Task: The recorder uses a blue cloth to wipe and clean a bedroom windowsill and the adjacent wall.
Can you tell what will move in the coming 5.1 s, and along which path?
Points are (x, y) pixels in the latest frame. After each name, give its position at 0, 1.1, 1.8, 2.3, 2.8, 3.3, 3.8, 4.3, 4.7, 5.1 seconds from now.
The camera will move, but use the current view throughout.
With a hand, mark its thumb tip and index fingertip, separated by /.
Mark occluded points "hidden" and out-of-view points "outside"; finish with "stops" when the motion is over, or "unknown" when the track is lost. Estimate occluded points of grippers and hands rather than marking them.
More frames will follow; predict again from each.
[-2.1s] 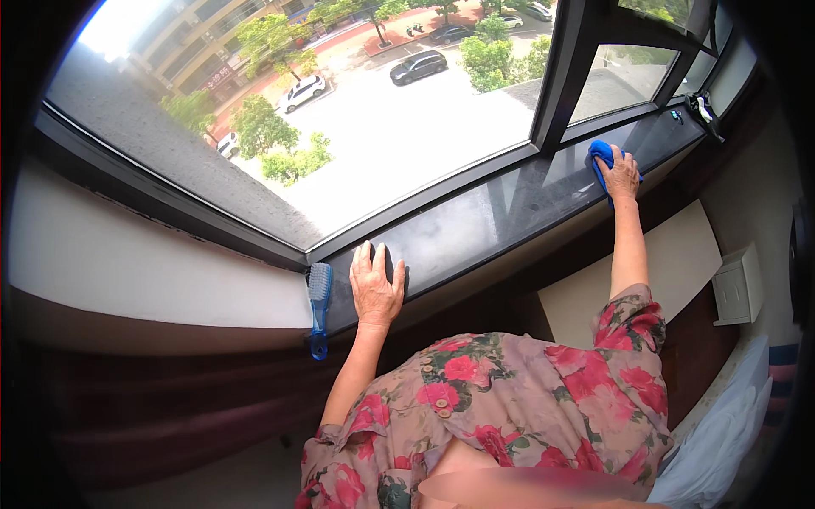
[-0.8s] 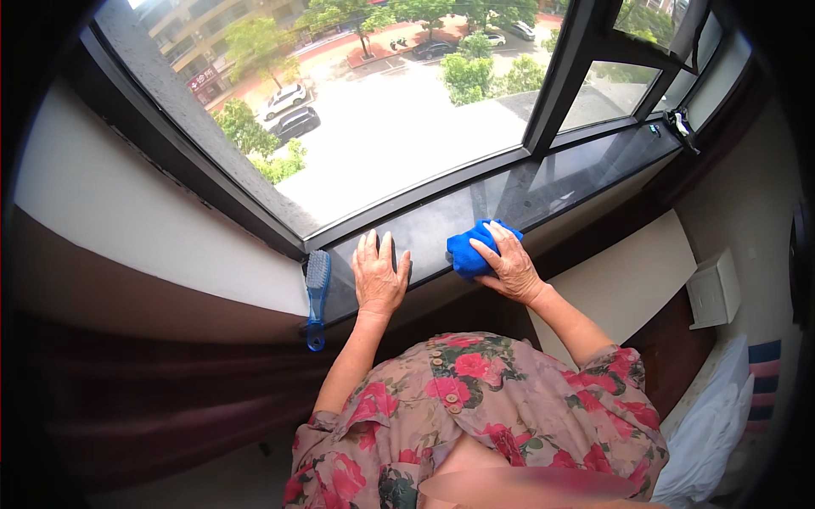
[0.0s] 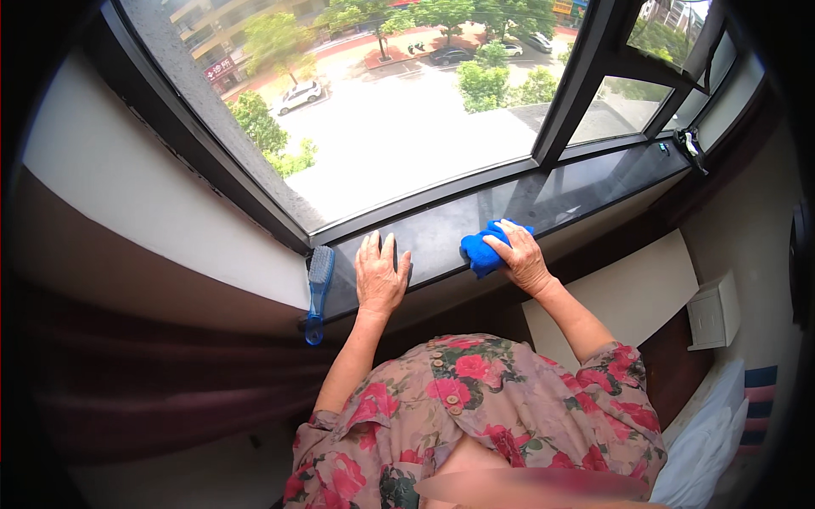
blue cloth: (489, 248) (447, 200) (511, 176) (485, 185) (450, 199) (413, 213) (382, 227) (347, 235) (329, 239) (376, 223)
left hand: (408, 255)/(388, 236) (408, 255)/(387, 237) (402, 258)/(382, 239) (385, 256)/(366, 244) (387, 254)/(364, 238) (363, 256)/(341, 240) (354, 260)/(331, 247) (357, 263)/(329, 249) (353, 261)/(321, 249) (344, 262)/(320, 249)
right hand: (493, 260)/(485, 237) (456, 214)/(443, 186) (517, 188)/(513, 160) (492, 195)/(488, 170) (458, 206)/(451, 182) (428, 223)/(414, 194) (396, 234)/(381, 211) (361, 237)/(346, 220) (339, 238)/(332, 228) (389, 228)/(378, 209)

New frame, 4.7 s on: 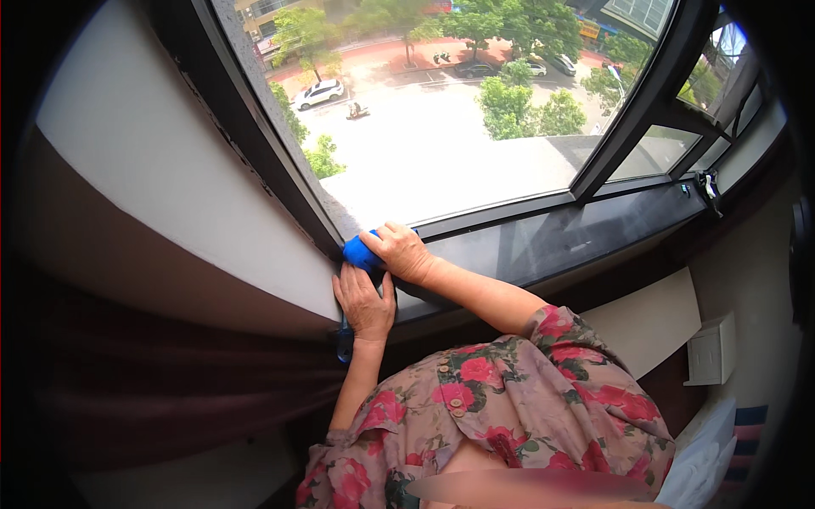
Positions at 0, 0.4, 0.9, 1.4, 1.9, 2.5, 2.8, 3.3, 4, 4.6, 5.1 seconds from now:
blue cloth: (365, 249) (415, 239) (525, 208) (549, 217) (607, 206) (569, 221) (557, 259) (522, 272) (461, 293) (524, 267) (548, 252)
left hand: (387, 275)/(356, 259) (378, 275)/(354, 258) (458, 264)/(440, 237) (488, 248)/(472, 219) (488, 248)/(472, 221) unknown
right hand: (375, 249)/(370, 239) (427, 246)/(419, 225) (532, 218)/(532, 193) (553, 230)/(558, 203) (608, 217)/(615, 193) (561, 237)/(573, 210) (555, 287)/(559, 248) (534, 285)/(522, 262) (484, 297)/(477, 268) (564, 234)/(569, 226) (581, 220)/(585, 212)

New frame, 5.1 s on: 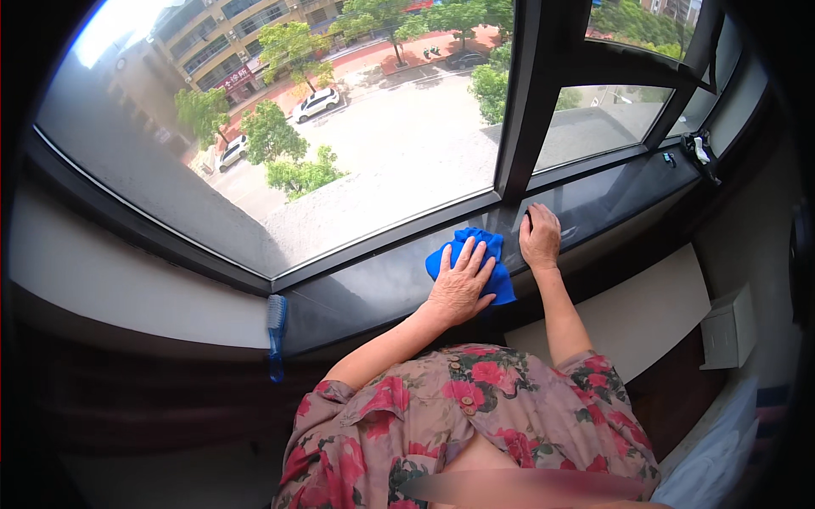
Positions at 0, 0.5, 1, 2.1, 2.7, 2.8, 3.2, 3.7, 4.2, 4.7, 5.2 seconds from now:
blue cloth: (471, 263) (404, 275) (348, 293) (353, 311) (393, 293) (417, 283) (422, 274) (462, 213) (379, 239) (302, 111) (238, 103)
left hand: (493, 297)/(496, 255) (420, 282)/(406, 257) (359, 289)/(335, 271) (375, 336)/(362, 305) (421, 310)/(404, 283) (441, 297)/(426, 268) (378, 259)/(380, 244) (366, 268)/(342, 250) (367, 261)/(344, 245) (363, 256)/(342, 243) (362, 255)/(341, 242)
right hand: (523, 219)/(528, 208) (524, 220)/(529, 209) (522, 221)/(528, 209) (524, 220)/(530, 209) (522, 219)/(529, 207) (523, 218)/(530, 206) (421, 296)/(413, 265) (467, 218)/(467, 193) (391, 239)/(375, 222) (322, 105)/(289, 84) (190, 39)/(149, 8)

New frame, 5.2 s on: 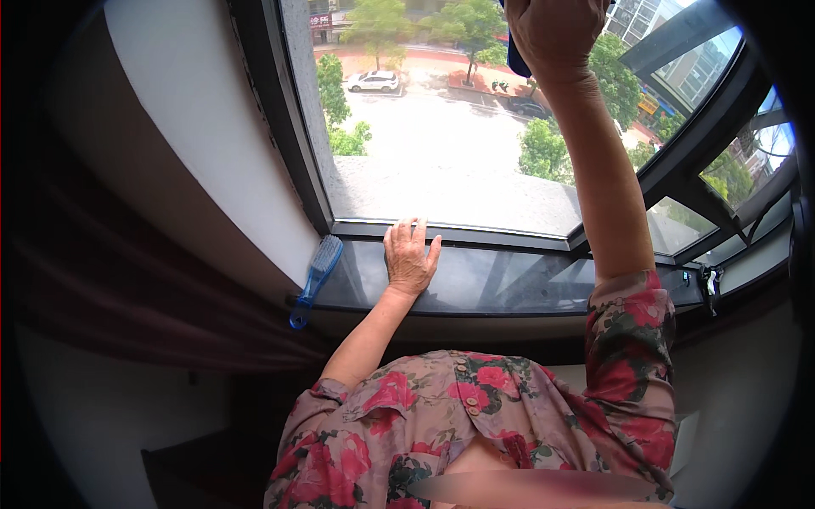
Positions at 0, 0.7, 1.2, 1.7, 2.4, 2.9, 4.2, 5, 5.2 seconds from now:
blue cloth: (516, 51) (369, 134) (393, 190) (474, 213) (441, 166) (551, 40) (545, 237) (459, 233) (462, 234)
right hand: outside (350, 163)/(329, 148) (386, 214)/(366, 208) (469, 232)/(456, 225) (436, 184)/(418, 176) (564, 40)/(567, 9) (544, 243)/(559, 228) (464, 244)/(476, 220) (467, 243)/(484, 219)

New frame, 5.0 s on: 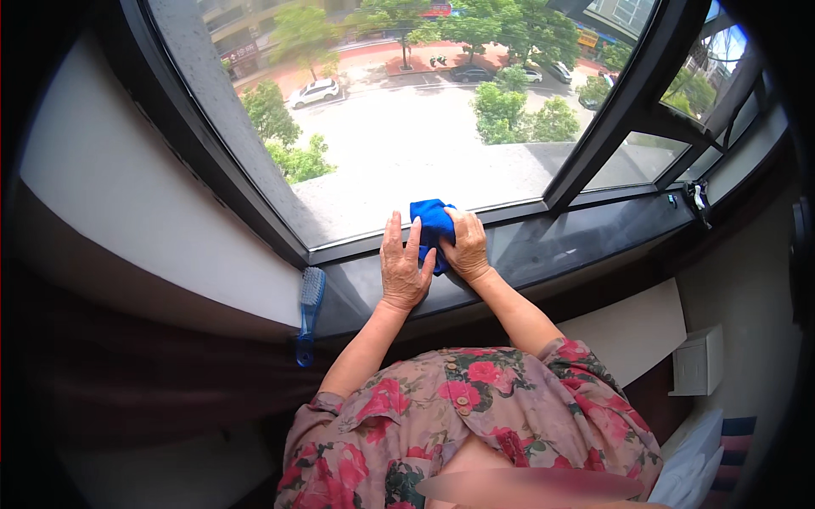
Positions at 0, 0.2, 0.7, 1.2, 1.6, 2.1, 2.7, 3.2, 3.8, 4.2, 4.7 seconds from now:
blue cloth: (432, 225) (435, 226) (422, 234) (415, 239) (435, 221) (430, 217) (404, 128) (215, 2) (291, 195) (334, 246) (249, 109)
left hand: (430, 250)/(415, 218) (434, 253)/(420, 219) (423, 250)/(405, 218) (400, 246)/(390, 231) (428, 259)/(426, 242) (437, 238)/(446, 221) (406, 146)/(418, 113) unknown
right hand: (440, 234)/(444, 209) (443, 232)/(451, 205) (426, 250)/(428, 216) (425, 250)/(425, 218) (444, 237)/(453, 215) (467, 217)/(462, 204) (444, 234)/(440, 229) (435, 244)/(430, 240) (431, 254)/(426, 250) stops

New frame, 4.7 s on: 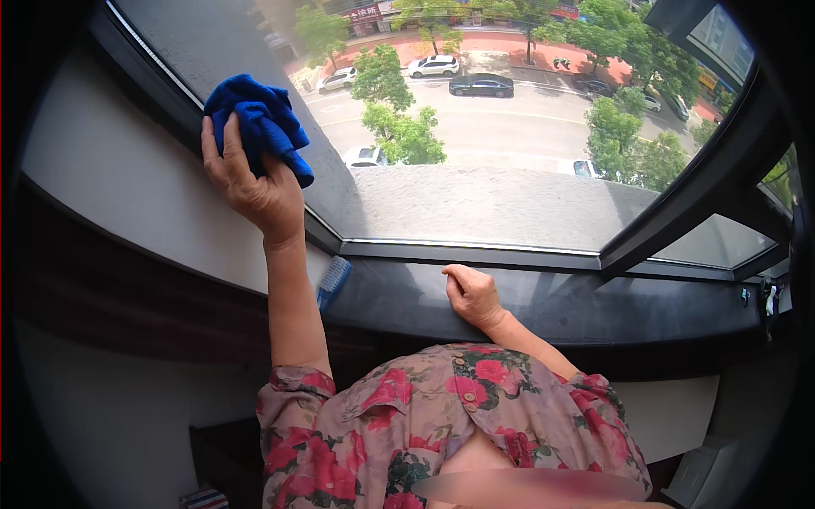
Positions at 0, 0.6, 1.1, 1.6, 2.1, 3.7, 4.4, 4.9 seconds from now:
blue cloth: (260, 122) (392, 155) outside (648, 109) (581, 196) (322, 233) (119, 30) (168, 77)
left hand: (266, 133)/(238, 112) (417, 173)/(398, 139) unknown
right hand: (451, 277)/(447, 272) (448, 277)/(445, 272) (444, 280)/(442, 273) (435, 283)/(436, 256) (440, 286)/(445, 264) (449, 286)/(444, 283) stops

